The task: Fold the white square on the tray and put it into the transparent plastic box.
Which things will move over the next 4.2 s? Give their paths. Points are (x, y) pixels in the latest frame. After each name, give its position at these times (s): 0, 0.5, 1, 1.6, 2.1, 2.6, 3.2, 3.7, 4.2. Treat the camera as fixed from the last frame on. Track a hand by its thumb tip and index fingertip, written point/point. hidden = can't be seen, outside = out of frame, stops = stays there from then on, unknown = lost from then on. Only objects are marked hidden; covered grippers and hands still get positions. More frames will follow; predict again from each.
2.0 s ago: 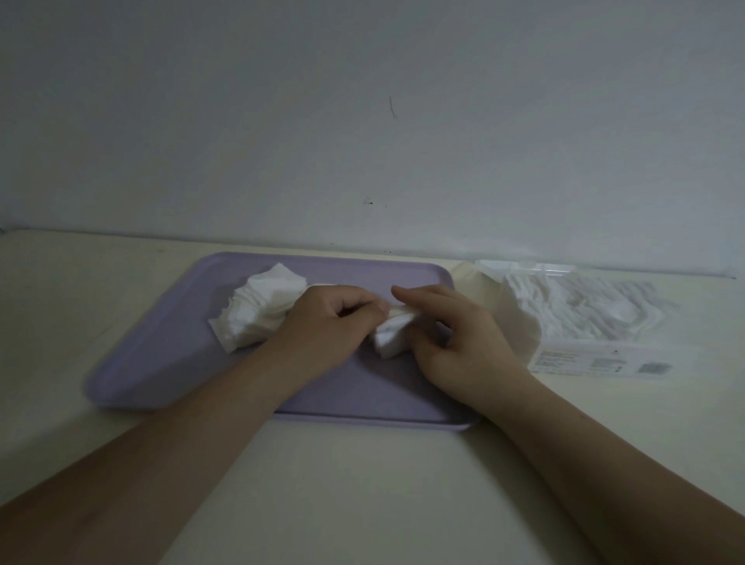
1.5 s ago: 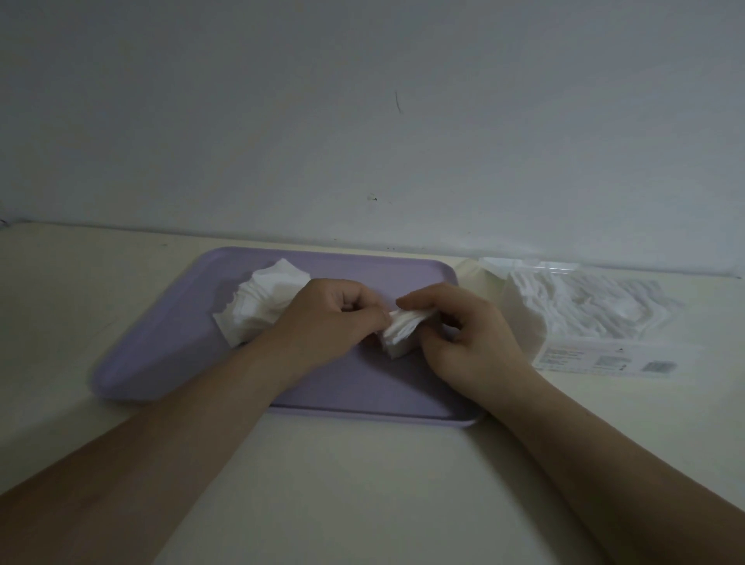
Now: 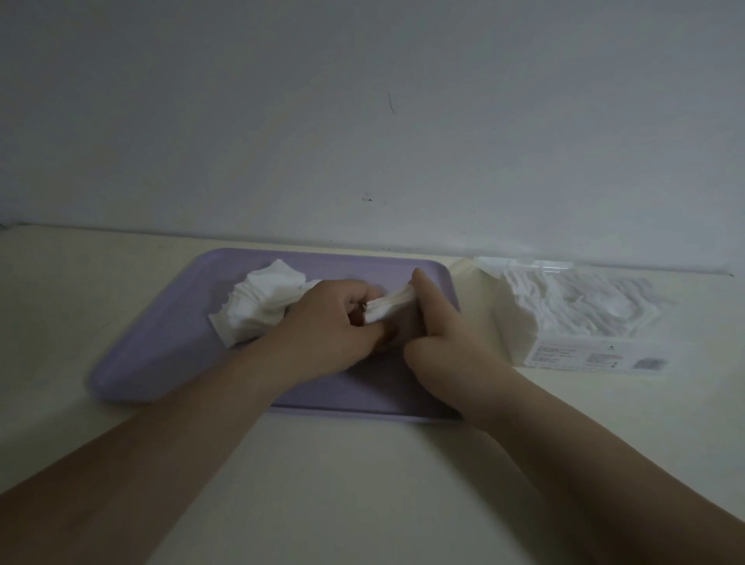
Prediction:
stack of white cotton squares: (393, 310) (406, 303) (402, 306) (404, 300) (398, 303) (384, 314) (407, 310) (409, 310) (402, 301)
left hand: (394, 327)/(387, 324) (392, 304)/(377, 296) (396, 304)/(376, 298) (380, 287)/(370, 295) (401, 318)/(392, 294) (383, 331)/(374, 309) (322, 307)/(307, 289) (326, 307)/(343, 293) (376, 294)/(378, 286)
right hand: (414, 349)/(414, 273) (405, 305)/(405, 286) (405, 316)/(398, 282) (402, 322)/(398, 279) (408, 317)/(403, 270) (411, 323)/(395, 313) (414, 314)/(424, 306) (414, 314)/(424, 306) (414, 303)/(418, 298)

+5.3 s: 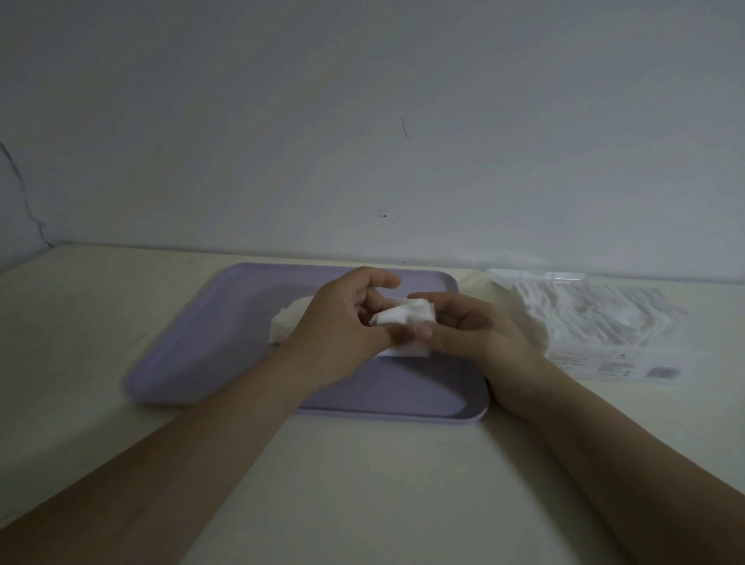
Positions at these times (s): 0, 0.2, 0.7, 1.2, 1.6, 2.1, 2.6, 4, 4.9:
stack of white cotton squares: (407, 323) (416, 326) (413, 324) (437, 269) (691, 254) (662, 322) hidden hidden hidden
stack of white cotton squares: hidden hidden hidden hidden (391, 335) (391, 335) (391, 335) (377, 316) (396, 296)
left hand: (417, 334)/(401, 283) (411, 332)/(395, 281) (408, 347)/(412, 334) (423, 283)/(433, 274) (575, 289)/(579, 268) (603, 344)/(624, 339) (558, 337)/(563, 326) (374, 329)/(378, 316) (368, 327)/(355, 286)
right hand: (415, 331)/(407, 311) (423, 346)/(423, 315) (436, 358)/(420, 284) (439, 283)/(440, 263) (702, 263)/(699, 283) (678, 339)/(693, 338) (667, 318)/(690, 322) (395, 326)/(389, 304) (414, 308)/(415, 302)

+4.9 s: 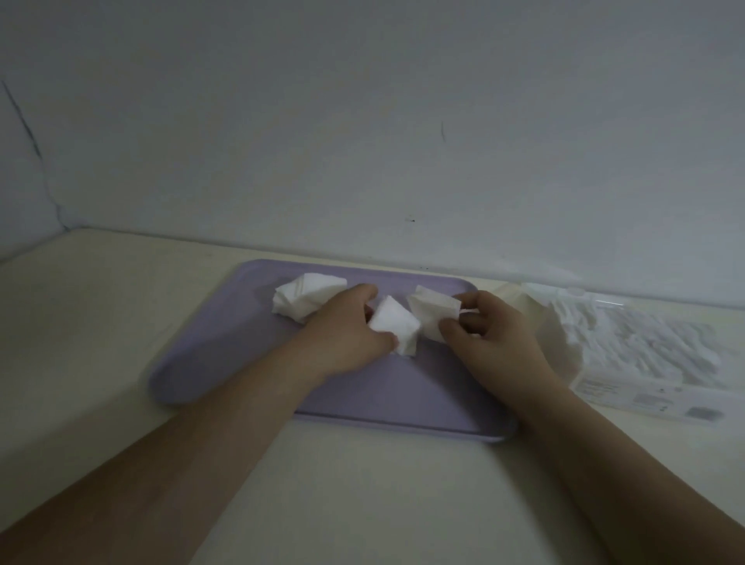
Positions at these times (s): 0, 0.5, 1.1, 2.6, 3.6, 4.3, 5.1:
stack of white cotton squares: (433, 311) (420, 323) (423, 331) (438, 323) (427, 338) stops
left hand: (395, 337)/(382, 293) (410, 335)/(405, 313) (414, 338)/(402, 305) (381, 325)/(371, 301) (418, 351)/(410, 310) (412, 343)/(413, 315) (423, 342)/(416, 320)
right hand: (445, 322)/(447, 315) (441, 320)/(444, 325) (423, 350)/(430, 333) (441, 331)/(446, 322) (441, 338)/(437, 321) (441, 340)/(432, 320) (431, 350)/(428, 320)

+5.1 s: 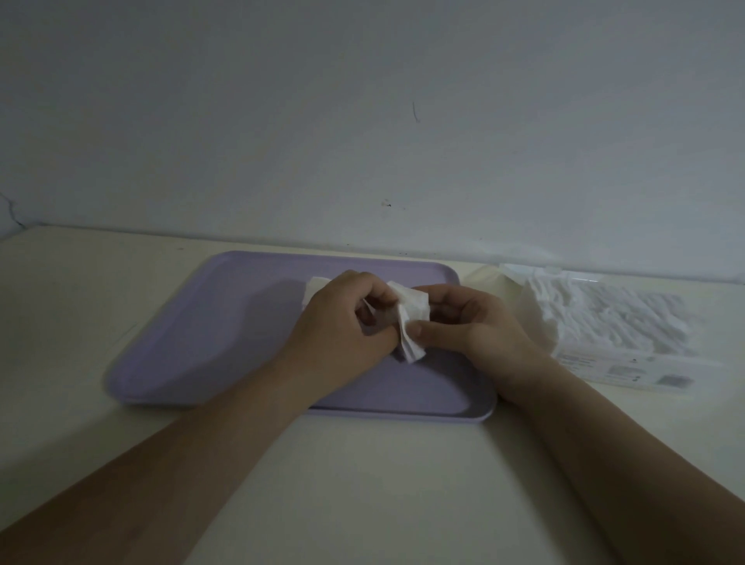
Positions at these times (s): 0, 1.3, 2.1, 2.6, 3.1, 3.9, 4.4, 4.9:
stack of white cotton squares: (409, 318) (408, 313) (398, 313) (465, 265) outside (668, 300) hidden hidden
left hand: (402, 325)/(394, 303) (396, 329)/(380, 312) (410, 336)/(397, 313) (449, 272)/(456, 261) (670, 315)/(688, 307) (609, 331)/(621, 327) (609, 327)/(620, 329) (545, 315)/(531, 326)
right hand: (410, 332)/(406, 304) (414, 336)/(410, 308) (421, 349)/(408, 280) (474, 282)/(467, 262) outside (649, 303)/(666, 318) (629, 307)/(647, 300) (611, 310)/(628, 329)

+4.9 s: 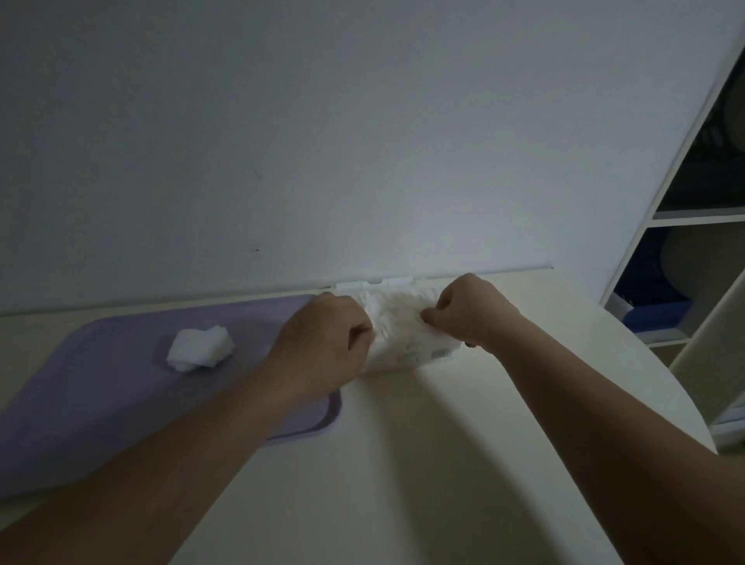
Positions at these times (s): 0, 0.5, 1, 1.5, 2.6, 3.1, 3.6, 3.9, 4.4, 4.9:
stack of white cotton squares: (199, 348) (199, 348) (218, 345) (244, 340) (263, 340) (255, 345) (250, 346) (254, 348) (253, 345) (249, 342)
left hand: (368, 331)/(363, 341) (290, 336)/(302, 319) (201, 349)/(188, 358) (224, 357)/(219, 312) (230, 375)/(225, 362) (232, 362)/(221, 342) (243, 368)/(233, 348) (244, 370)/(235, 348) (239, 361)/(239, 344) (227, 358)/(230, 346)
right hand: (428, 313)/(442, 326) (320, 294)/(331, 312) (254, 348)/(249, 344) (227, 357)/(236, 336) (264, 343)/(270, 323) (255, 363)/(250, 335) (242, 342)/(247, 316) (261, 342)/(249, 316) (259, 344)/(251, 310) (249, 354)/(253, 310)

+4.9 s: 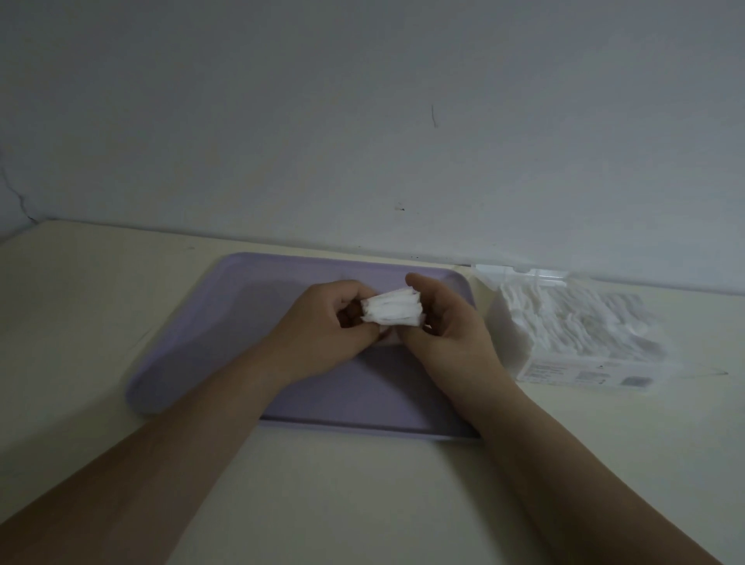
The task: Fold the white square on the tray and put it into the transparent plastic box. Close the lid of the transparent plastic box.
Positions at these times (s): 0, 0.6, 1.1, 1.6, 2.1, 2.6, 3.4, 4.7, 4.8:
stack of white cotton squares: (392, 311) (444, 293) (592, 314) (720, 316) outside (683, 330) hidden hidden hidden
left hand: (380, 326)/(384, 313) (425, 286)/(431, 291) (619, 366)/(615, 304) (616, 351)/(614, 313) (666, 369)/(696, 342) (661, 381)/(660, 375) (612, 365)/(632, 349) (509, 291)/(483, 284) (508, 295)/(495, 294)
right hand: (401, 327)/(409, 279) (448, 286)/(432, 293) (587, 312)/(568, 331) (733, 310)/(717, 340) outside/(740, 340) (669, 340)/(684, 361) (635, 337)/(643, 352) (567, 324)/(552, 304) (570, 328)/(555, 305)

